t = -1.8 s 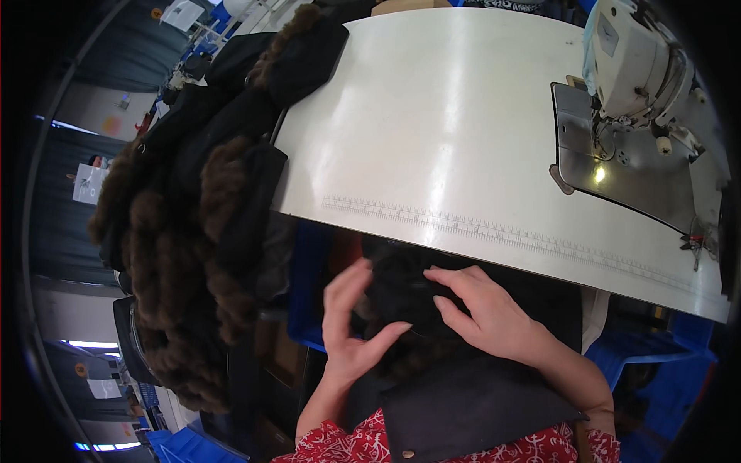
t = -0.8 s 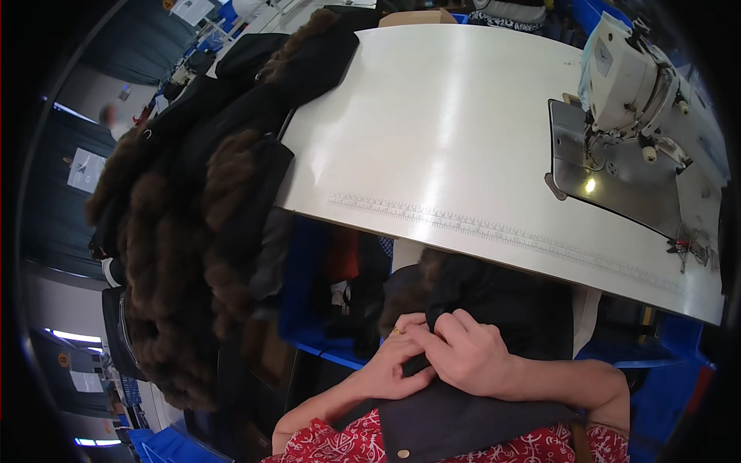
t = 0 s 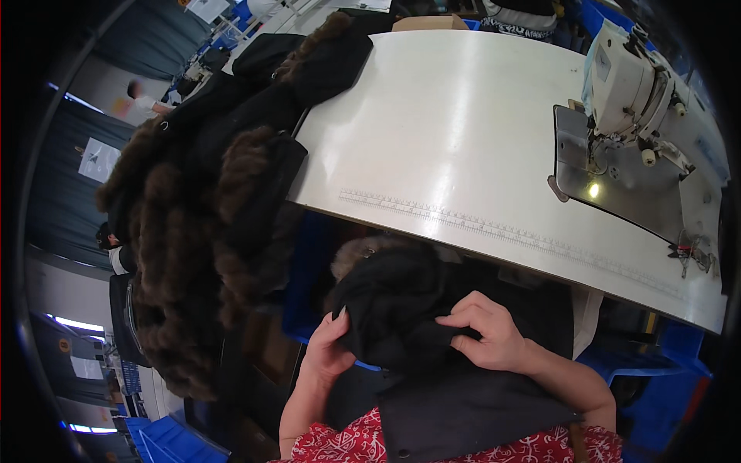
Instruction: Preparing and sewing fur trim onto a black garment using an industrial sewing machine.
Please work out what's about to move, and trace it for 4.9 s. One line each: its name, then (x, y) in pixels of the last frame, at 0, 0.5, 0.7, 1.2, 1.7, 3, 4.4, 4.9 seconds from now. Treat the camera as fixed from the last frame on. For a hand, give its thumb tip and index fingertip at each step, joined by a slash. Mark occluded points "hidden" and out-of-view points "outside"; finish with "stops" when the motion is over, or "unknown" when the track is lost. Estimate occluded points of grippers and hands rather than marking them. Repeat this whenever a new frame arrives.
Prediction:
black fur-trimmed hood: (396, 303) (408, 304) (407, 307) (411, 309) (393, 297) (394, 296) (433, 298) (464, 298)
left hand: (339, 313)/(367, 293) (373, 297)/(388, 290) (359, 296)/(384, 283) (394, 345)/(396, 300) (346, 316)/(368, 300) (346, 294)/(380, 279) (416, 374)/(431, 321) (418, 336)/(414, 327)
right hand: (450, 338)/(443, 322) (458, 316)/(463, 291) (445, 296)/(445, 302) (443, 259)/(440, 279) (437, 292)/(445, 269) (455, 319)/(455, 269) (523, 264)/(514, 273) (533, 306)/(529, 307)

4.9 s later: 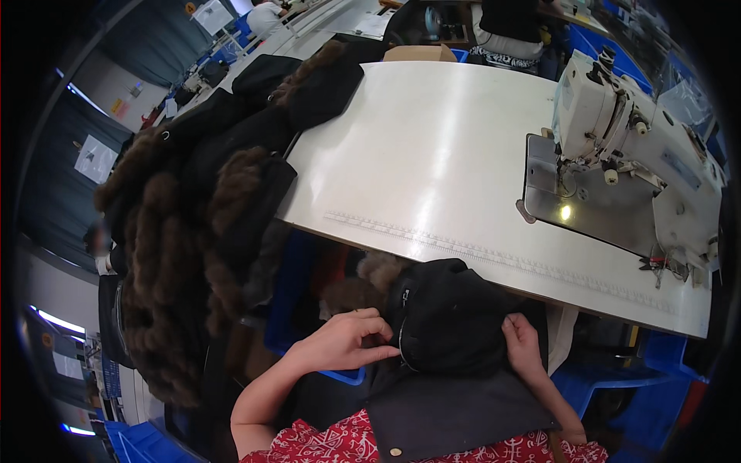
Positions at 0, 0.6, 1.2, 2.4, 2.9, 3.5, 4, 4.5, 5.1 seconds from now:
black fur-trimmed hood: (438, 315) (401, 325) (393, 324) (396, 302) (394, 305) (394, 304) (390, 303) stops
left hand: (393, 349)/(390, 340) (393, 368)/(392, 352) (414, 329)/(374, 318) (398, 319)/(385, 311) (384, 317)/(383, 314) (392, 326)/(382, 309) (375, 321)/(382, 327) (391, 332)/(391, 321) (361, 317)/(371, 289)
right hand: (506, 323)/(502, 325) (415, 364)/(405, 322) (400, 348)/(415, 330) (405, 324)/(405, 295) (416, 310)/(409, 311) (418, 310)/(415, 312) (447, 319)/(434, 307) (409, 333)/(402, 305) (411, 331)/(407, 293)

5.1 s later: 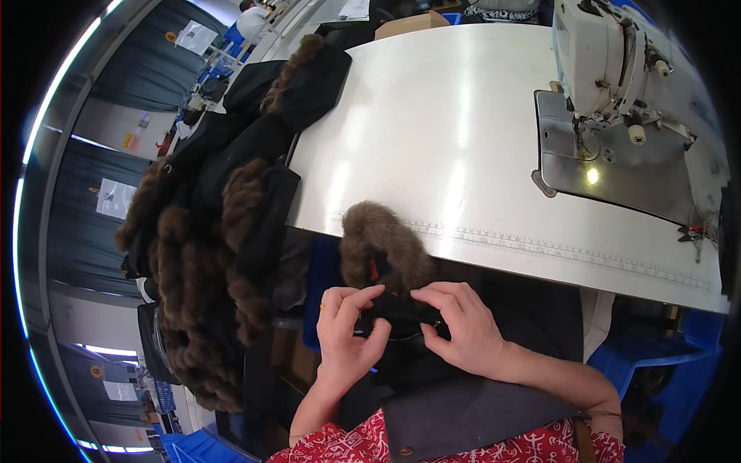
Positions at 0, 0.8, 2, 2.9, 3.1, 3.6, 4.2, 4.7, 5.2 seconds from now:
left hand: (377, 316)/(381, 288) (380, 321)/(397, 297) (413, 358)/(436, 352) (409, 342)/(404, 321) (409, 348)/(413, 326) (447, 380)/(447, 368) (408, 353)/(400, 345) (440, 365)/(424, 347) (441, 364)/(434, 362)
right hand: (430, 325)/(420, 288) (435, 345)/(430, 339) (445, 338)/(454, 323) (454, 338)/(450, 314) (450, 337)/(454, 319) (458, 328)/(449, 312) (456, 329)/(464, 304) (453, 332)/(456, 303) (455, 343)/(457, 314)

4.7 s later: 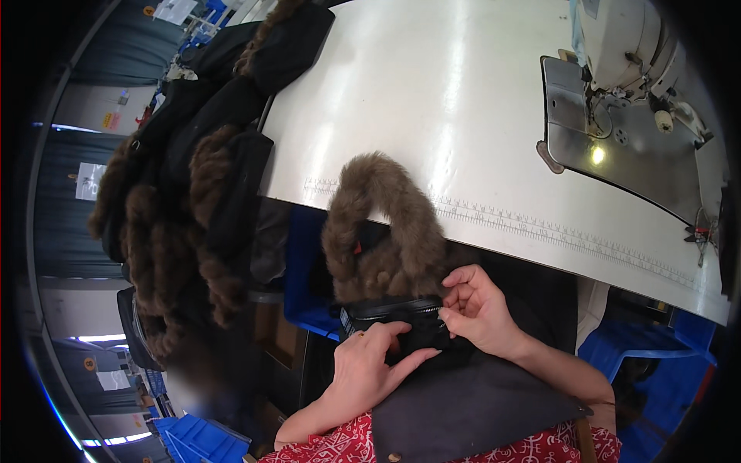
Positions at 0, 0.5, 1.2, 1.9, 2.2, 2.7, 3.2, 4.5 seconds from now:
left hand: (427, 350)/(409, 331) (427, 348)/(420, 346) (415, 359)/(411, 342) (377, 363)/(399, 347) (380, 358)/(380, 346) (372, 361)/(369, 347) (342, 333)/(346, 340) (347, 334)/(362, 304)
right hand: (441, 315)/(445, 283) (443, 327)/(446, 295) (427, 318)/(418, 302) (431, 331)/(411, 322) (422, 341)/(409, 322) (416, 341)/(412, 325) (418, 340)/(415, 327) (404, 343)/(401, 327)

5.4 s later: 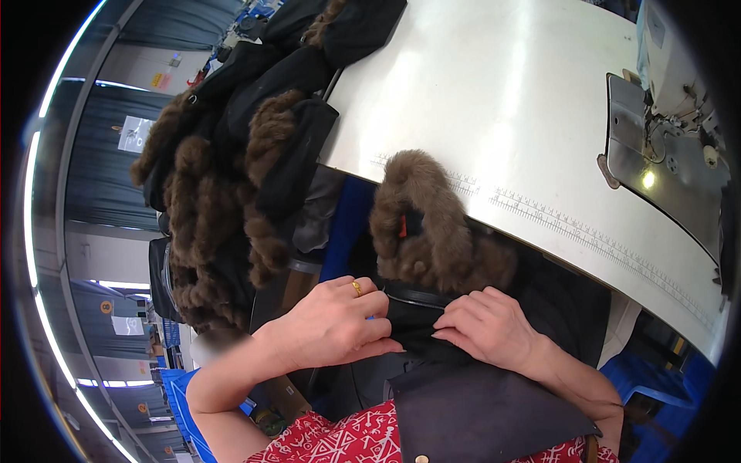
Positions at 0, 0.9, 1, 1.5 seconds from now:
black fur-trimmed hood: (426, 271) (420, 268) (421, 267) (457, 255)
left hand: (396, 348)/(375, 335) (403, 323)/(413, 299) (407, 315)/(414, 291) (464, 302)/(468, 293)
right hand: (445, 335)/(446, 324) (426, 323)/(428, 312) (431, 317)/(434, 308) (475, 314)/(483, 303)

